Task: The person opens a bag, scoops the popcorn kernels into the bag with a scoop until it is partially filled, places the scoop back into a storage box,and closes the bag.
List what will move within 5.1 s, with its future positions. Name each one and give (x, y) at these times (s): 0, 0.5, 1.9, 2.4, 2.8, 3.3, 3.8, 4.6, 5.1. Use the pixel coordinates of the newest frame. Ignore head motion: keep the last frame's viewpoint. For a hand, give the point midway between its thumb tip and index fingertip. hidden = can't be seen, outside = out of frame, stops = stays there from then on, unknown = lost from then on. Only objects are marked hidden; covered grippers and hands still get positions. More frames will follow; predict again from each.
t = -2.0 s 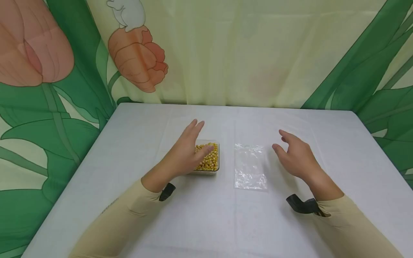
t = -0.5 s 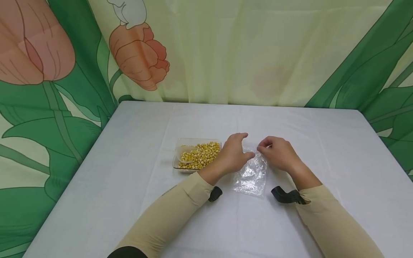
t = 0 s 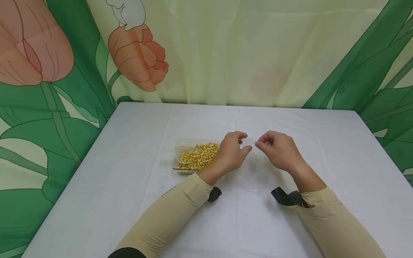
clear plastic zip bag: (249, 162) (250, 157) (257, 151) (254, 151) (252, 151) (254, 151) (255, 152) (254, 151) (252, 148)
left hand: (251, 142) (254, 140) (260, 145) (254, 148) (250, 149) (241, 152) (239, 155) (245, 152) (240, 150)
right hand: (261, 144) (261, 143) (260, 143) (262, 144) (259, 146) (271, 144) (271, 145) (265, 146) (270, 145)

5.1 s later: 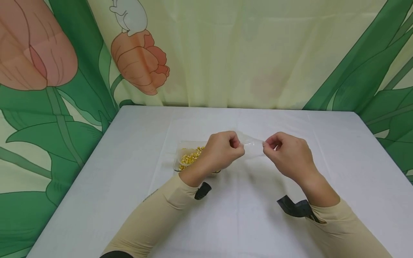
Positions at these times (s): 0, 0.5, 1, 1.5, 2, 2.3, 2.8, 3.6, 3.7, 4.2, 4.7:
clear plastic zip bag: (252, 149) (252, 149) (253, 149) (254, 149) (255, 150) (254, 151) (253, 157) (253, 158) (252, 158) (249, 162) (243, 164)
right hand: (270, 146) (269, 146) (270, 148) (272, 149) (272, 147) (270, 146) (262, 151) (259, 150) (258, 151) (255, 155) (251, 156)

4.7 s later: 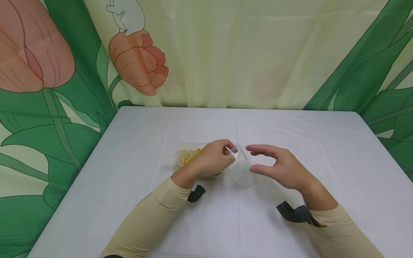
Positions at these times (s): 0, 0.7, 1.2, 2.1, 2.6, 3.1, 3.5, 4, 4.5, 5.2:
clear plastic zip bag: (243, 166) (244, 167) (248, 166) (251, 164) (250, 162) (246, 162) (245, 161) (244, 163) (242, 164) (235, 161)
left hand: (235, 156) (238, 157) (234, 156) (196, 150) (161, 156) (173, 157) (172, 155) (173, 157) (175, 156) (172, 155)
right hand: (251, 158) (246, 158) (250, 157) (252, 153) (253, 152) (250, 151) (249, 150) (248, 152) (246, 153) (237, 151)

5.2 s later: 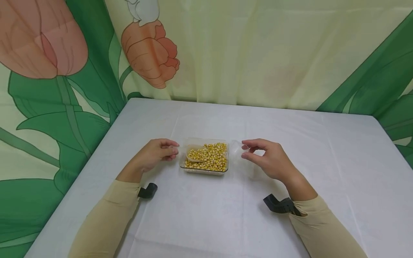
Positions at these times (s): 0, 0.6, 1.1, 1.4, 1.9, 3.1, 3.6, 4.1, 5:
translucent plastic scoop: (197, 153) (197, 152) (197, 146) (198, 144) (200, 144) (220, 148) (222, 148) (223, 147) (219, 143)
left hand: (179, 149) (176, 147) (175, 144) (175, 143) (177, 142) (199, 142) (206, 141) (208, 139) (199, 139)

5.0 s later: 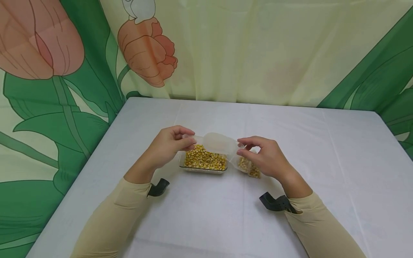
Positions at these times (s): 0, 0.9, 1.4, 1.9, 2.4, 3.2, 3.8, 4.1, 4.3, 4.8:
translucent plastic scoop: (216, 143) (180, 146) (177, 147) (177, 148) (183, 151) (187, 156) (193, 157) (194, 157) (192, 156) (192, 155)
left hand: (196, 138) (160, 135) (164, 133) (168, 134) (173, 141) (175, 153) (180, 156) (179, 155) (177, 153) (174, 152)

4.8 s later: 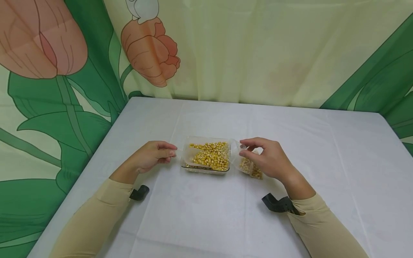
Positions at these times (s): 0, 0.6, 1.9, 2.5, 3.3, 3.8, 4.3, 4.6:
translucent plastic scoop: (194, 155) (195, 153) (197, 148) (205, 146) (217, 146) (220, 147) stops
left hand: (176, 152) (175, 151) (174, 146) (183, 143) (195, 141) (200, 142) (206, 141) (207, 140)

